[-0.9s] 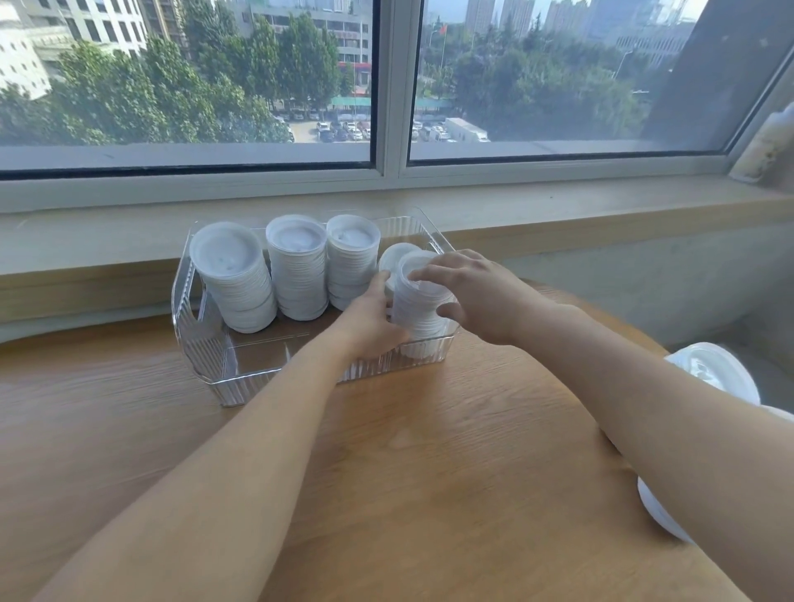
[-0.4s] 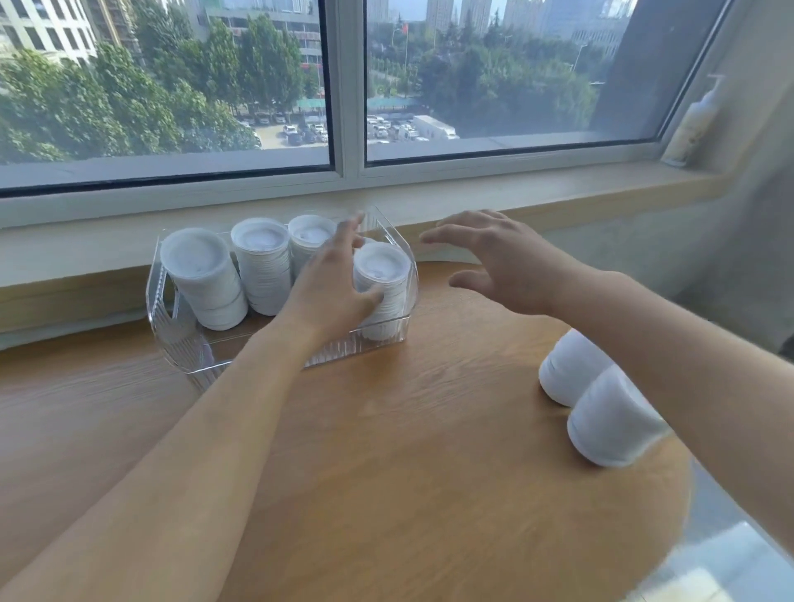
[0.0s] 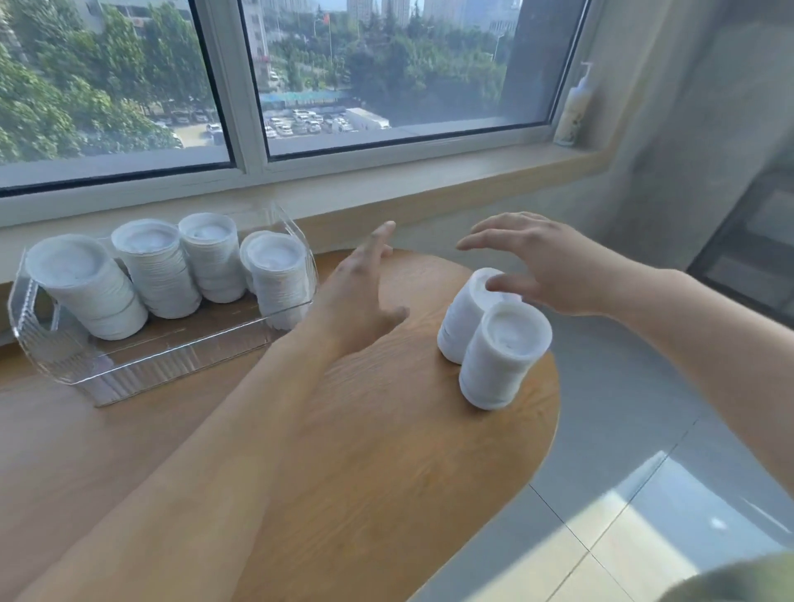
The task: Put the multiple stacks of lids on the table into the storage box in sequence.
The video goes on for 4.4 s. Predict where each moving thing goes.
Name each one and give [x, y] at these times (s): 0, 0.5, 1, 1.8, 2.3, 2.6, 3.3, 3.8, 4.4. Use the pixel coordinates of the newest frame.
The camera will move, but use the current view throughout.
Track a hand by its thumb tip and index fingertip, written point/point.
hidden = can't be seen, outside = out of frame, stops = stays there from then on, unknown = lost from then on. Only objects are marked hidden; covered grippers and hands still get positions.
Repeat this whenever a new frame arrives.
stack of white lids: [466, 315] [466, 315] [473, 303] [317, 239] [200, 255] [207, 273] [220, 293] [213, 286] [221, 294]
left hand: [409, 310]/[390, 223] [456, 370]/[434, 289] [479, 357]/[449, 283] [336, 306]/[289, 214] [236, 315]/[175, 231] [234, 324]/[189, 253] [221, 335]/[216, 269] [214, 323]/[182, 250] [213, 316]/[176, 250]
right hand: [485, 284]/[459, 246] [501, 294]/[477, 271] [492, 299]/[469, 271] [342, 222]/[298, 185] [212, 239]/[172, 211] [213, 256]/[182, 232] [216, 277]/[190, 256] [220, 269]/[195, 248] [213, 284]/[187, 241]

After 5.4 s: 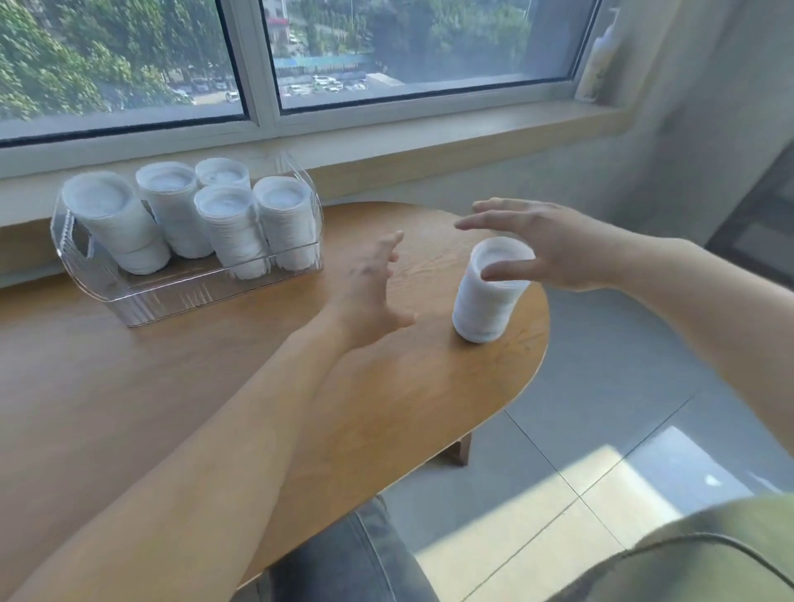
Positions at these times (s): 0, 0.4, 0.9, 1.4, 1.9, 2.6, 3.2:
stack of white lids: [491, 290] [492, 289] [474, 273] [266, 211] [142, 193] [148, 221] [165, 238]
left hand: [419, 320]/[400, 234] [485, 351]/[459, 266] [466, 335]/[439, 248] [289, 282]/[238, 189] [176, 257]/[121, 178] [170, 278]/[150, 223] [179, 274]/[175, 240]
right hand: [479, 272]/[455, 224] [495, 299]/[476, 234] [478, 286]/[457, 215] [277, 227]/[244, 149] [155, 205]/[122, 138] [149, 227]/[114, 172] [169, 243]/[131, 190]

